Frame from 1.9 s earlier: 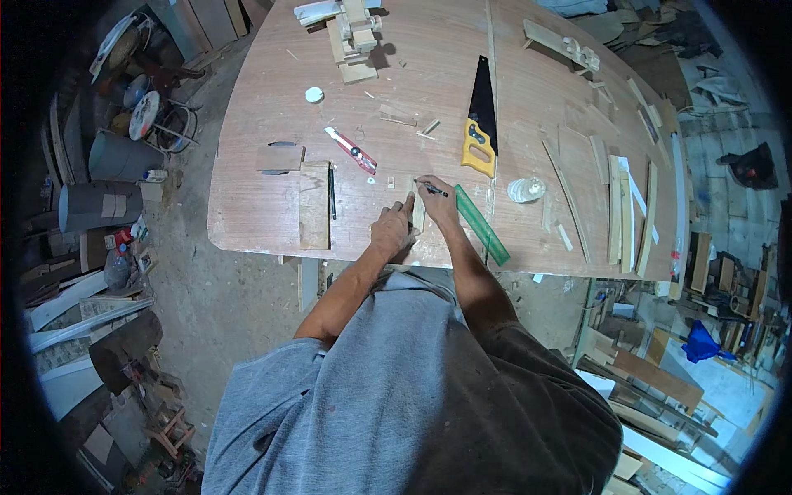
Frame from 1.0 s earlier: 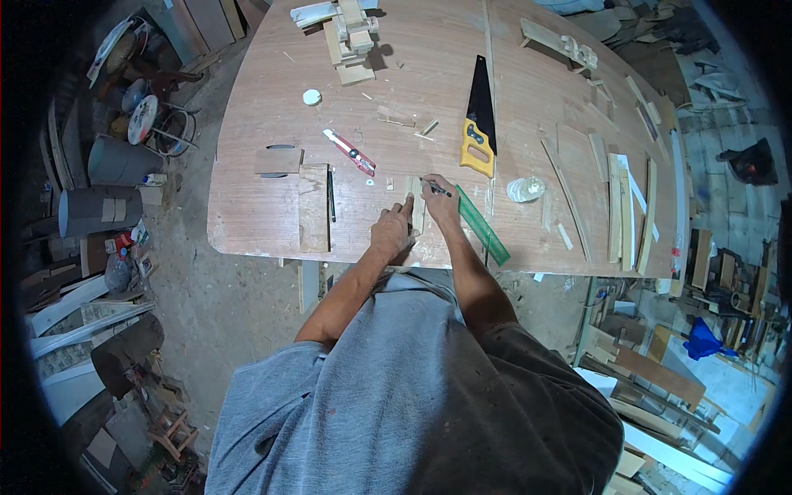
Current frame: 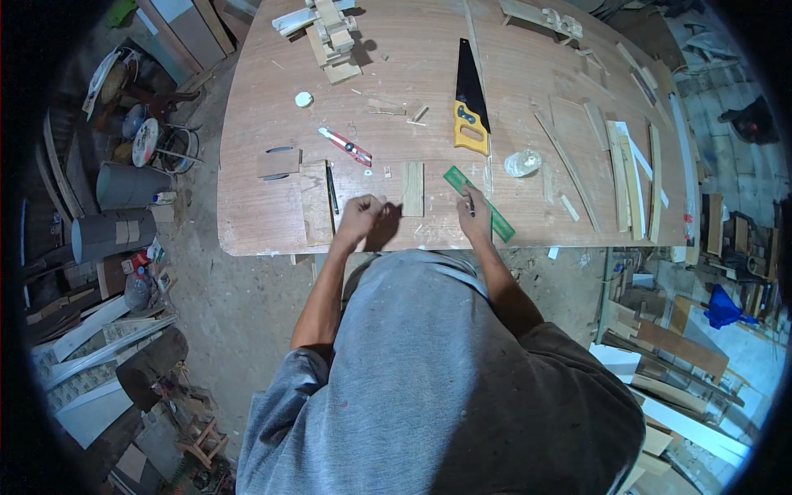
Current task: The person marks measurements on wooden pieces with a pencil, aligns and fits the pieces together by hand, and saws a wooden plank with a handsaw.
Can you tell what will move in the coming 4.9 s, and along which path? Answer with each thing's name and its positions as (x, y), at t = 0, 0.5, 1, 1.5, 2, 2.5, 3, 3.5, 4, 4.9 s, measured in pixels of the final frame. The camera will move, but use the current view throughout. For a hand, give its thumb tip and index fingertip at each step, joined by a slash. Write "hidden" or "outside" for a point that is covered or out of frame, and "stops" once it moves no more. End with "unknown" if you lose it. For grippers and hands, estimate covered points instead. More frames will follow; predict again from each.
small rectangular wooden block with drawn curves: (413, 189) (413, 189) (413, 189) (413, 189) (413, 189) (409, 183) (433, 181) (473, 184) (470, 183) (468, 196)
black marking pencil: (470, 203) (490, 214) (488, 218) (489, 227) (489, 225) (503, 215) (500, 197) (506, 175) (511, 180) (503, 185)
left hand: (385, 200)/(385, 215) outside/(354, 453) outside outside (351, 172)/(351, 178) (420, 205)/(391, 199) (404, 199)/(433, 195) (467, 205)/(462, 203) (456, 200)/(440, 188) (446, 223)/(449, 197)
right hand: (461, 198)/(465, 185) (484, 216)/(492, 195) (482, 220)/(491, 202) (481, 228)/(491, 210) (482, 223)/(491, 206) (497, 217)/(505, 195) (488, 191)/(480, 182) (489, 168)/(482, 157) (493, 171)/(486, 171) (491, 180)/(480, 160)

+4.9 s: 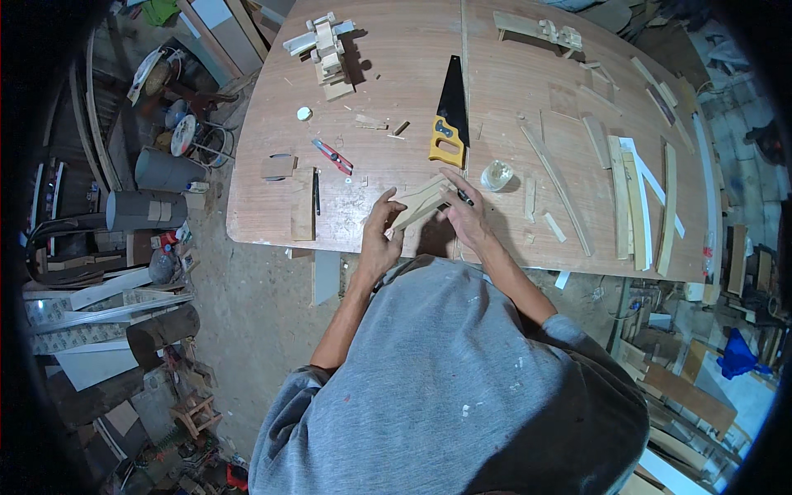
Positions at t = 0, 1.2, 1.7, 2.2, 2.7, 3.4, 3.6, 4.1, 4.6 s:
small rectangular wooden block with drawn curves: (417, 203) (410, 210) (392, 211) (398, 210) (392, 205) stops
black marking pencil: (462, 194) (451, 203) (429, 211) (436, 209) (441, 213) (415, 203) (413, 202) (415, 206) (414, 209)
right hand: (444, 189)/(441, 170) (426, 205)/(427, 189) (410, 221)/(408, 198) (420, 208)/(417, 191) (425, 214)/(424, 218) (401, 207)/(402, 203) (400, 208)/(401, 203) (403, 210)/(403, 207) (404, 213)/(403, 211)

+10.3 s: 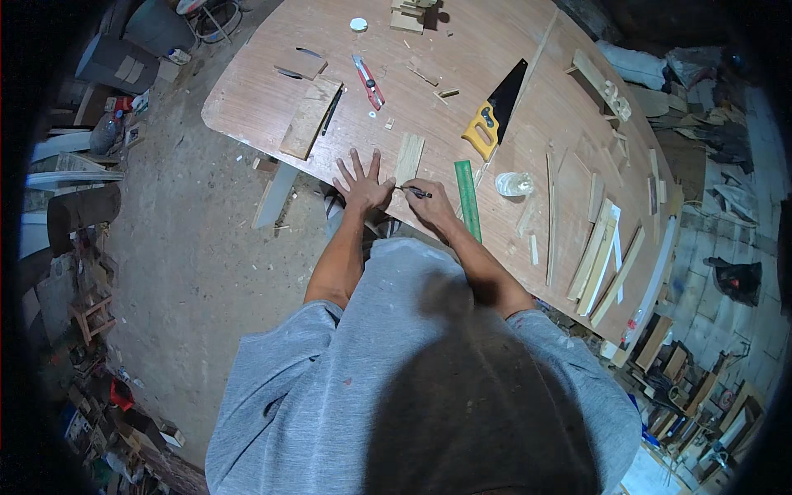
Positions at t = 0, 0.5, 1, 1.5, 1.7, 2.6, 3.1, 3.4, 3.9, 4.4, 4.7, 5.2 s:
small rectangular wooden block with drawn curves: (408, 161) (408, 161) (421, 156) (413, 158) (416, 161) (571, 247) (589, 237) (603, 243) (598, 235) (600, 259) stops
black marking pencil: (416, 191) (458, 178) (461, 248) (469, 218) (477, 232) (564, 265) (561, 278) (565, 275) (549, 271) (587, 251) (593, 251) (586, 252)
long pale wooden plank: (592, 249) (592, 249) (592, 249) (592, 249) (592, 249) (593, 244) (606, 249) (608, 253) (591, 252) (637, 279) stops
right hand: (411, 192)/(408, 187) (444, 177)/(441, 181) (452, 251)/(460, 247) (455, 231)/(471, 227) (461, 237)/(476, 237) (556, 268)/(572, 269) (553, 276)/(561, 270) (556, 276)/(566, 269) (544, 275)/(556, 269) (587, 248)/(585, 237) (589, 246)/(584, 243) (582, 246)/(574, 249)

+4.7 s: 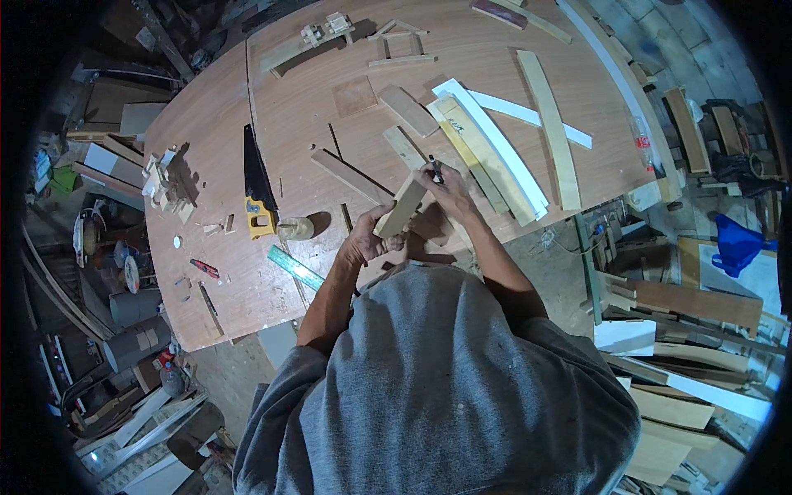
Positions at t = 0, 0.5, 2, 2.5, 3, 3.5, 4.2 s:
small rectangular wooden block with drawn curves: (402, 207) (403, 200) (397, 210) (383, 223) (361, 223) (358, 221) (349, 236)
black marking pencil: (436, 170) (444, 172) (450, 200) (451, 202) (433, 211) (424, 223) (405, 220)
long pale wooden plank: (422, 171) (422, 171) (422, 171) (417, 178) (376, 176) (372, 196) (364, 198)
left hand: (388, 200)/(411, 214) (397, 207)/(407, 202) (387, 206)/(383, 201) (377, 221)/(372, 211) (349, 218)/(347, 214) (348, 215)/(346, 205) (343, 235)/(340, 219)
right hand: (414, 178)/(420, 173) (424, 177)/(432, 183) (432, 209)/(439, 207) (448, 218)/(458, 198) (422, 228)/(433, 211) (415, 241)/(429, 217) (397, 231)/(403, 218)

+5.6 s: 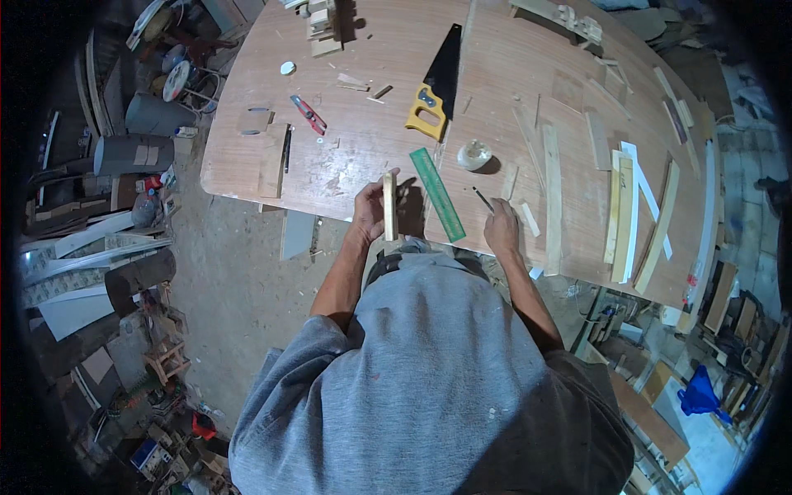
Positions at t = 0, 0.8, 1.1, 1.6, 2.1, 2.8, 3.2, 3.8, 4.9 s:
small rectangular wooden block with drawn curves: (390, 205) (361, 209) (349, 185) (338, 151) (341, 155) (348, 161) (348, 161) (348, 161) (343, 157)
handsaw with yellow handle: (437, 85) (437, 85) (437, 85) (444, 82) (440, 80) (402, 142) (398, 157) (395, 143) (382, 138)
long pale wooden plank: (552, 198) (552, 198) (552, 198) (552, 198) (552, 198) (552, 198) (552, 198) (552, 198) (569, 196)
left hand: (382, 182)/(400, 170) (347, 180)/(381, 173) (340, 163)/(367, 158) (333, 163)/(326, 141) (342, 183)/(334, 159) (293, 163)/(279, 155) (263, 129)/(266, 112) (331, 140)/(330, 124) (353, 175)/(336, 160)
right hand: (493, 216)/(493, 200) (421, 215)/(422, 201) (420, 204)/(423, 190) (428, 132)/(437, 117) (422, 123)/(436, 115) (393, 189)/(401, 193) (378, 206)/(389, 202) (381, 204)/(381, 190) (548, 245)/(555, 241)

